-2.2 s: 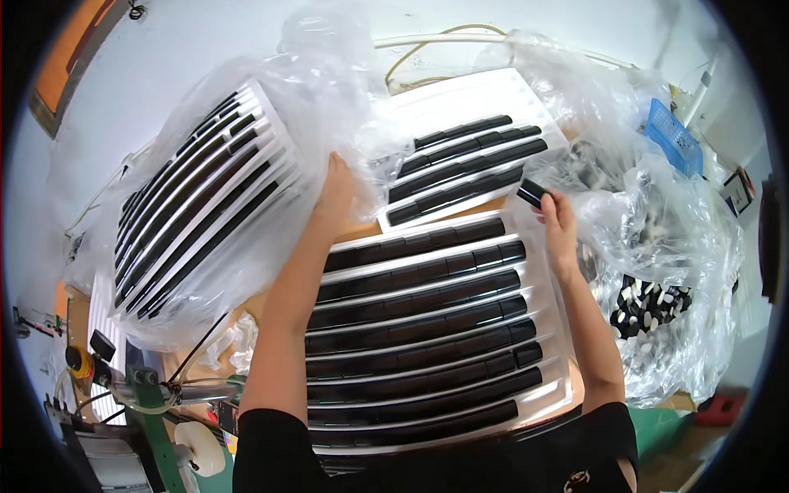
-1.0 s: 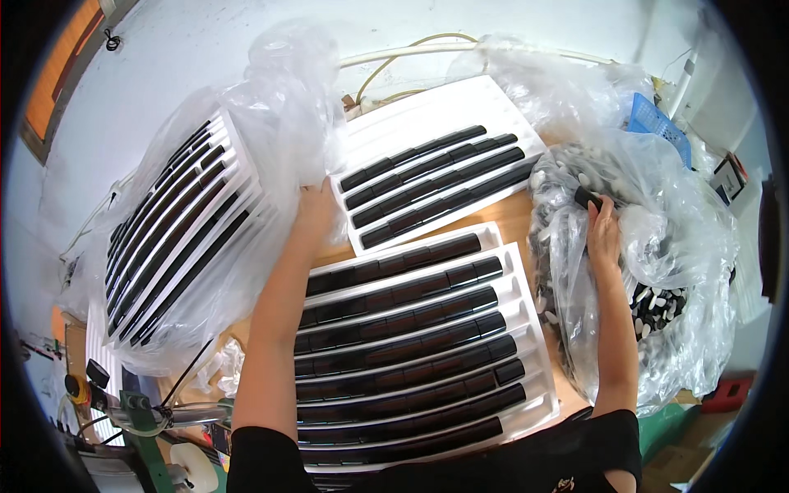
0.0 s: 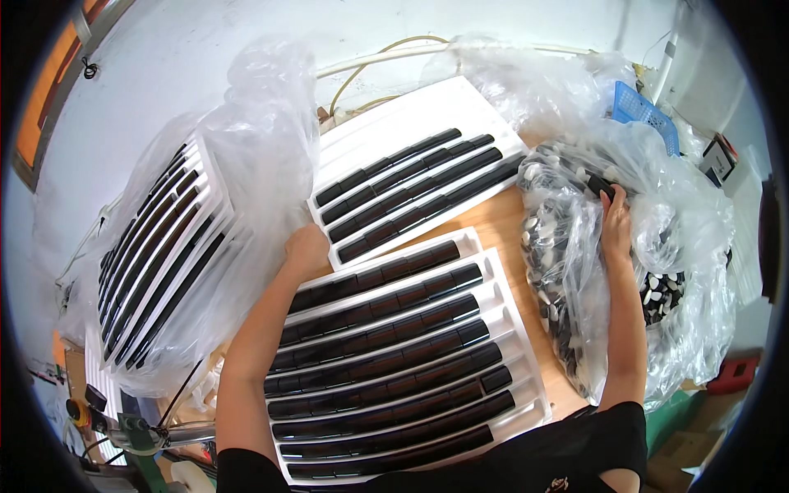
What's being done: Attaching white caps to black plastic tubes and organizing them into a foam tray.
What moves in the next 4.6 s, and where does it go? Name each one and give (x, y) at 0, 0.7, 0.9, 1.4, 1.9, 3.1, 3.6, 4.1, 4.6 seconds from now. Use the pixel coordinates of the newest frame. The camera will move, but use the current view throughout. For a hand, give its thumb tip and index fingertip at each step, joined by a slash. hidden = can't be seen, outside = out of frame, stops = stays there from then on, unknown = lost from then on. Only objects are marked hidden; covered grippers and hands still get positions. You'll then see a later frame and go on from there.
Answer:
black plastic tube: (600, 186) (595, 186) (600, 190) (546, 142) (663, 165) (520, 158) (512, 161) stops
left hand: (317, 234)/(313, 238) (323, 217)/(325, 214) (327, 211)/(333, 209) (304, 213)/(306, 214) (300, 216)/(307, 217) (305, 211)/(309, 211) (305, 212)/(310, 212) (309, 221)/(310, 224) (367, 331)/(369, 324)
right hand: (604, 192)/(614, 184) (602, 195)/(611, 186) (607, 194)/(615, 189) (547, 147)/(558, 140) (662, 168)/(672, 168) (527, 149)/(531, 152) (520, 154)/(530, 159) (539, 176)/(543, 170) (622, 340)/(631, 325)

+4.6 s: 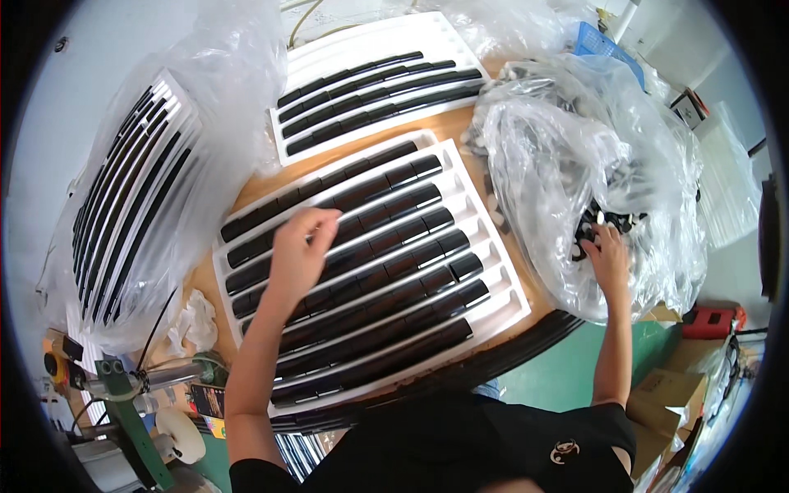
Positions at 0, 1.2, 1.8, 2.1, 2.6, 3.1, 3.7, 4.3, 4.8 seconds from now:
black plastic tube: (475, 291) (442, 313) (415, 335) (420, 339) (421, 342) (443, 149) (462, 64) stops
white cap with black base: hidden (558, 249) (441, 326) (437, 334) hidden hidden hidden hidden hidden
left hand: (332, 221)/(334, 217) (458, 329)/(455, 294) (436, 351)/(427, 322) (430, 345)/(427, 322) (411, 339)/(424, 320) (368, 290)/(350, 248) (333, 311)/(335, 293) (444, 252)/(466, 238) (447, 276)/(446, 247)
right hand: (590, 243)/(598, 229) (566, 261)/(564, 238) (453, 334)/(441, 310) (448, 339)/(434, 321) (429, 342)/(417, 326) (447, 142)/(445, 146) (472, 57)/(481, 66) (582, 146)/(582, 146) (591, 230)/(596, 225)

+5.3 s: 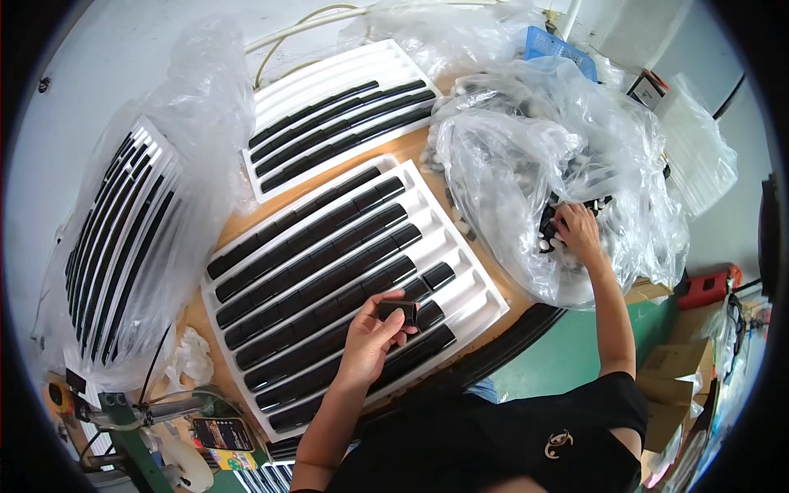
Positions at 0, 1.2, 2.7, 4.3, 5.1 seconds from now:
black plastic tube: (396, 312) (391, 327) (390, 320) (390, 79) (390, 79)
black plastic tube: hidden hidden hidden (444, 279) (407, 311)
white cap with black base: (556, 219) (416, 318) (407, 312) hidden hidden
left hand: (400, 312)/(397, 299) (398, 323)/(404, 311) (389, 313)/(388, 299) (446, 292)/(452, 272) (404, 310)/(405, 295)
right hand: (558, 222)/(562, 217) (431, 316)/(415, 294) (414, 315)/(402, 294) (567, 191)/(566, 192) (533, 233)/(529, 223)

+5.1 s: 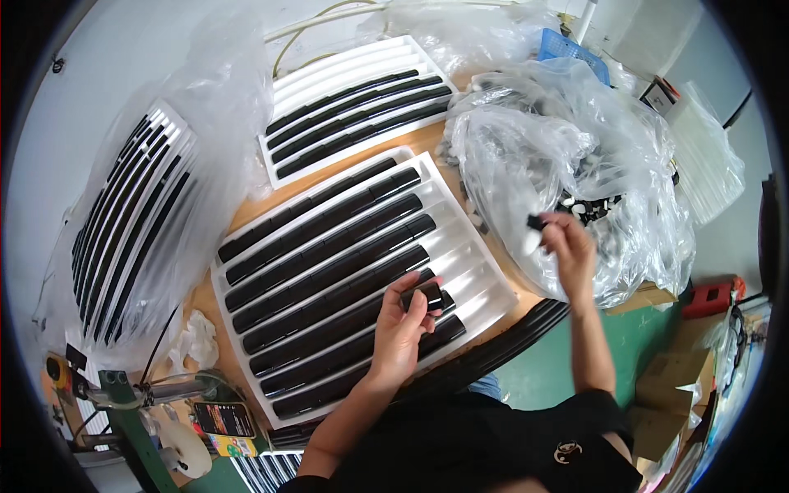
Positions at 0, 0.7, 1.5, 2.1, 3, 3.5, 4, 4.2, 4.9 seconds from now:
black plastic tube: (423, 297) (410, 310) (415, 328) (413, 351) (367, 297) (439, 69) (426, 71) stops
black plastic tube: hidden hidden hidden hidden hidden (411, 189) (412, 190) (416, 204) (408, 277)
white cap with black base: (534, 230) (435, 299) (441, 319) (438, 347) (390, 284) hidden hidden hidden hidden
left hand: (420, 295)/(421, 281) (419, 310)/(408, 291) (426, 332)/(413, 312) (422, 353)/(416, 333) (375, 302)/(362, 284) (379, 225)/(379, 214) (411, 223)/(427, 205) (415, 228)/(433, 212) (399, 286)/(392, 271)
right hand: (548, 227)/(544, 218) (450, 313)/(445, 287) (451, 325)/(440, 301) (448, 360)/(436, 328) (405, 305)/(391, 264) (444, 63)/(448, 65) (435, 67)/(448, 58) (457, 70)/(459, 58) (568, 236)/(569, 229)

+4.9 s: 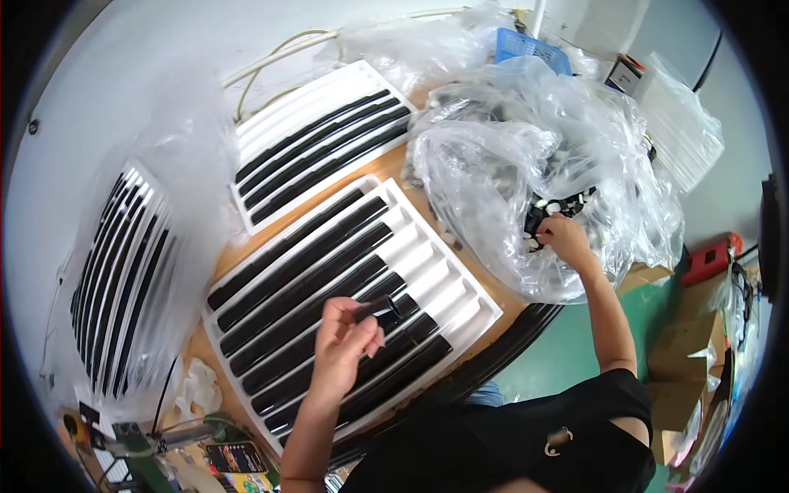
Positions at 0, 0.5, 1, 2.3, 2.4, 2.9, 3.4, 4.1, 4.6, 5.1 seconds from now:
black plastic tube: (376, 312) (410, 337) (398, 359) (359, 314) (353, 303) (343, 107) (248, 157) (253, 147) (242, 159) (242, 159)
white cap with black base: (540, 230) (455, 328) (416, 347) (375, 305) (364, 288) hidden hidden hidden hidden hidden
left hand: (372, 320)/(363, 306) (401, 339)/(406, 324) (411, 354)/(413, 343) (355, 318)/(361, 308) (348, 309)/(352, 295) (318, 332)/(321, 320) (289, 354)/(293, 344) (305, 348)/(306, 337) (359, 262)/(361, 259) (378, 234)/(389, 221)
right hand: (542, 236)/(542, 229) (452, 315)/(445, 305) (421, 349)/(415, 315) (386, 318)/(370, 296) (375, 298)/(360, 279) (346, 106)/(348, 109) (255, 152)/(257, 157) (252, 148)/(257, 142) (551, 175)/(547, 189) (559, 212)/(569, 210)

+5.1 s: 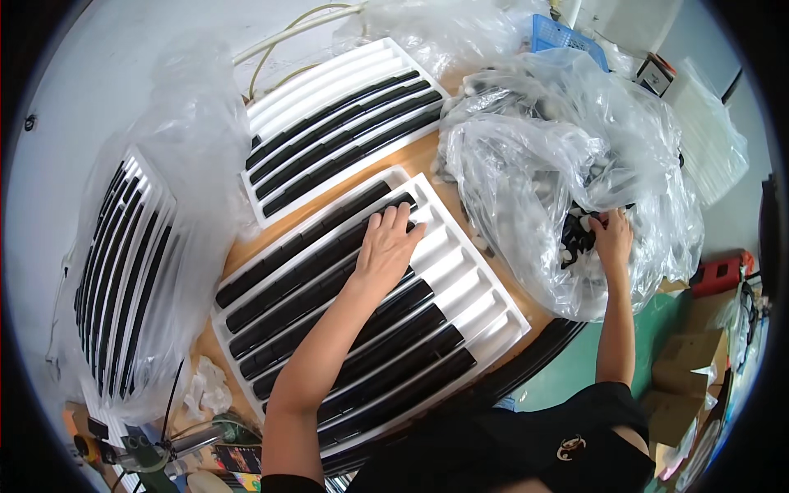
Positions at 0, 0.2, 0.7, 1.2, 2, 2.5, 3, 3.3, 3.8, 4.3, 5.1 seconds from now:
black plastic tube: (404, 229) (407, 230) (399, 300) (404, 341) (402, 378) (374, 430) (401, 414) (397, 402) (301, 282) (279, 125) (291, 117)
white cap with black base: (599, 219) (617, 221) (454, 298) (435, 321) (425, 365) (395, 422) hidden hidden hidden hidden hidden
left hand: (407, 234)/(419, 220) (411, 237)/(417, 233) (379, 296)/(386, 276) (413, 336)/(392, 322) (413, 377)/(399, 363) (382, 420)/(376, 418) (422, 409)/(410, 401) (427, 396)/(418, 378) (328, 277)/(317, 254) (288, 125)/(273, 124) (372, 187)/(383, 174)
right hand: (595, 221)/(605, 220) (616, 229)/(619, 232) (460, 309)/(472, 308) (444, 328)/(447, 320) (435, 376)/(434, 372) (407, 430)/(396, 412) (434, 404)/(423, 390) (444, 246)/(436, 239) (410, 210)/(405, 195) (494, 269)/(493, 250) (609, 226)/(609, 220)

